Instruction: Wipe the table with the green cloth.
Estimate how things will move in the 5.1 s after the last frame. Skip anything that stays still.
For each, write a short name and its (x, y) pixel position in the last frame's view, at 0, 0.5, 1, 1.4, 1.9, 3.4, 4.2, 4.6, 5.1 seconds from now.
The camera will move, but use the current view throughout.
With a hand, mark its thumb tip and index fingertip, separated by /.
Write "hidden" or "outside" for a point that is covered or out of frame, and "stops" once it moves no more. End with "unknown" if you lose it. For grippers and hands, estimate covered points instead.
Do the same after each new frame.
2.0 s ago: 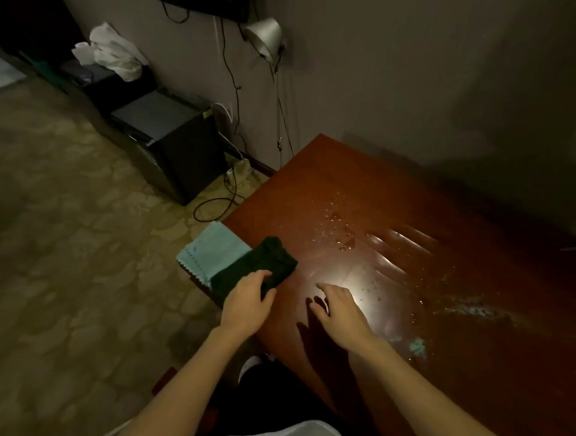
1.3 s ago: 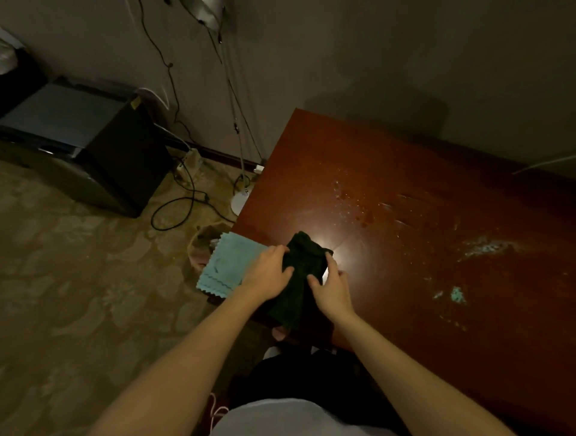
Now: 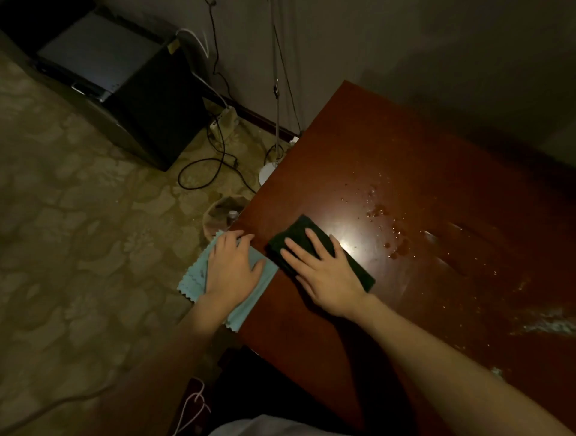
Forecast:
dark green cloth: (320, 262) (293, 243) (276, 223) (284, 197) (286, 197) (349, 303) (361, 246) (367, 215) (371, 154)
left hand: (263, 256)/(249, 232) (261, 263)/(243, 246) (260, 264)/(246, 249) (259, 263)/(246, 249) (258, 262)/(241, 252) (287, 237)/(285, 225) (305, 203)/(300, 180) (304, 186)/(294, 166) (308, 161)/(297, 148)
right hand: (296, 277)/(286, 251) (271, 259)/(256, 231) (254, 240)/(234, 209) (256, 207)/(241, 181) (263, 205)/(255, 180) (324, 306)/(324, 270) (332, 257)/(329, 225) (339, 215)/(347, 187) (347, 150)/(354, 126)

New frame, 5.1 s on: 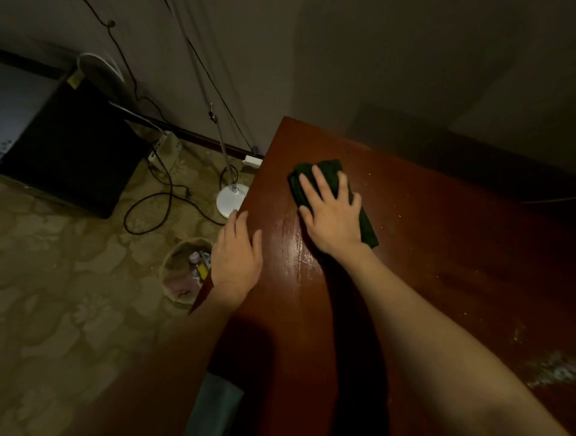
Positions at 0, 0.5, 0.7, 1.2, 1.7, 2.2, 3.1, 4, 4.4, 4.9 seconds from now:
dark green cloth: (330, 208) (300, 235) (318, 178) (302, 210) (309, 191) (380, 168) (323, 209) (355, 347) (389, 348) (430, 336)
left hand: (257, 229)/(242, 212) (239, 229)/(233, 212) (247, 226)/(240, 212) (249, 225)/(241, 212) (252, 227)/(241, 213) (275, 234)/(243, 210) (277, 234)/(242, 205) (272, 245)/(266, 227) (302, 306)/(308, 286) (339, 310)/(332, 278)
right hand: (301, 207)/(304, 175) (272, 248)/(262, 217) (288, 189)/(285, 155) (276, 220)/(268, 185) (283, 206)/(276, 165) (358, 165)/(366, 132) (300, 222)/(291, 183) (331, 365)/(322, 321) (358, 347)/(365, 304) (406, 332)/(416, 292)

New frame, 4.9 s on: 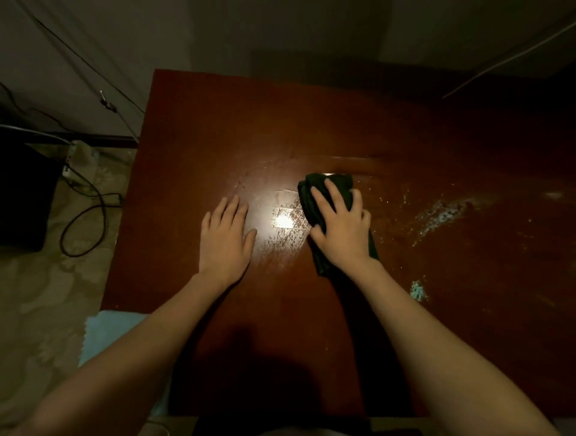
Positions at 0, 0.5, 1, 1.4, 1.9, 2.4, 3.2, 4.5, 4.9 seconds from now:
dark green cloth: (336, 222) (328, 252) (333, 216) (313, 142) (282, 126) (309, 123) (313, 156) (332, 223) (355, 218)
left hand: (253, 225)/(242, 203) (258, 190)/(245, 168) (270, 177)/(262, 155) (269, 178)/(261, 164) (265, 178)/(257, 163) (265, 177)/(256, 165) (266, 176)/(257, 162) (267, 176)/(260, 155) (265, 247)/(269, 233)
right hand: (316, 225)/(316, 191) (302, 248)/(306, 219) (308, 220)/(311, 185) (289, 137)/(290, 108) (259, 126)/(246, 98) (285, 117)/(285, 85) (291, 165)/(285, 133) (308, 235)/(300, 196) (333, 223)/(327, 188)

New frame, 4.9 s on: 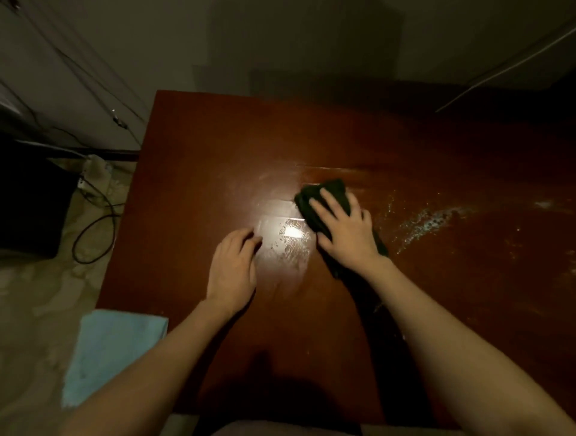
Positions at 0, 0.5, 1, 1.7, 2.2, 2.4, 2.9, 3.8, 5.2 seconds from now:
dark green cloth: (338, 227) (315, 347) (313, 375) (327, 375) (386, 377) (388, 383) (421, 316) (405, 291) (404, 238)
left hand: (250, 256)/(255, 242) (242, 332)/(244, 307) (243, 340)/(245, 312) (245, 342)/(247, 313) (304, 342)/(310, 308) (320, 333)/(325, 300) (327, 294)/(324, 264) (331, 254)/(319, 238) (330, 253)/(318, 235)
right hand: (317, 233)/(311, 199) (308, 384)/(269, 356) (296, 398)/(272, 356) (309, 392)/(288, 356) (361, 383)/(352, 339) (365, 401)/(351, 358) (396, 329)/(384, 288) (390, 319)/(367, 282) (378, 242)/(382, 204)

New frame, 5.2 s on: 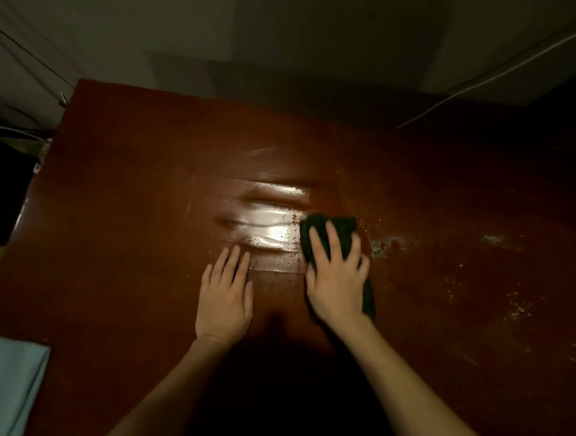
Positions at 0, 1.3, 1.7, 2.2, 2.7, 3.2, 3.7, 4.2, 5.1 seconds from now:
dark green cloth: (336, 267) (361, 228) (352, 239) (350, 152) (336, 147) (313, 180) (348, 213) (356, 217) (352, 262)
left hand: (250, 279)/(244, 256) (289, 202)/(277, 180) (290, 200)/(278, 182) (287, 199)/(277, 183) (287, 200)/(277, 186) (287, 195)/(278, 174) (289, 198)/(280, 180) (287, 201)/(276, 185) (288, 198)/(278, 175)
right hand: (308, 268)/(316, 228) (334, 224)/(347, 189) (325, 244)/(336, 202) (327, 149)/(334, 116) (308, 140)/(315, 111) (291, 180)/(286, 148) (324, 208)/(339, 177) (332, 212)/(349, 180) (322, 253)/(338, 222)

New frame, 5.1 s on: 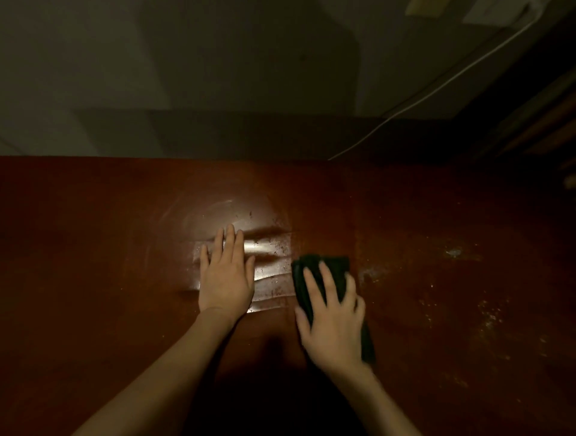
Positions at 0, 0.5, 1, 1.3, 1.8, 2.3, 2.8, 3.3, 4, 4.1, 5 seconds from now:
dark green cloth: (330, 309) (333, 351) (342, 385) outside outside outside outside outside (444, 434) (449, 385) (419, 352)
left hand: (253, 253)/(238, 228) (254, 307)/(254, 285) (278, 406)/(268, 368) (265, 421)/(264, 387) outside outside/(280, 434) outside/(282, 433) outside/(283, 433) outside/(287, 431) outside/(294, 425) (322, 319)/(303, 286)
right hand: (298, 305)/(309, 268) (302, 360)/(308, 314) (309, 390)/(315, 347) outside outside outside/(402, 407) outside/(368, 413) outside outside/(405, 402) (424, 382)/(415, 341) (394, 353)/(386, 313)

